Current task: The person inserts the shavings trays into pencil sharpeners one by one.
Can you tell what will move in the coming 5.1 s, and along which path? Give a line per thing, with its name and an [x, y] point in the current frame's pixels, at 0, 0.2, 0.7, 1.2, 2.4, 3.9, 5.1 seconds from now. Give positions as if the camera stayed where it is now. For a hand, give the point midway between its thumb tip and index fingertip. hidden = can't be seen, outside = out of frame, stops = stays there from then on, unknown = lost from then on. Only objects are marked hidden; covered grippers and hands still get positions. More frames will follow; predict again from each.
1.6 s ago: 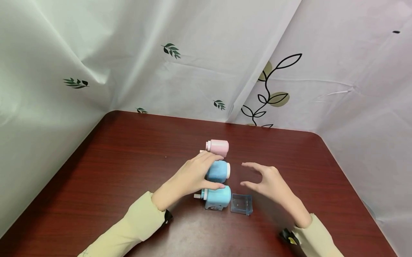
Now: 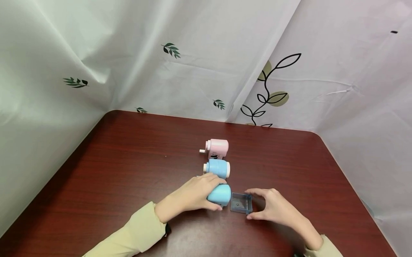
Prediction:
translucent blue shavings tray: [241, 203] [241, 203] [241, 203] [238, 202] [232, 202] [230, 204] [228, 205]
right hand: [244, 208] [243, 207] [243, 207] [239, 206] [229, 204] stops

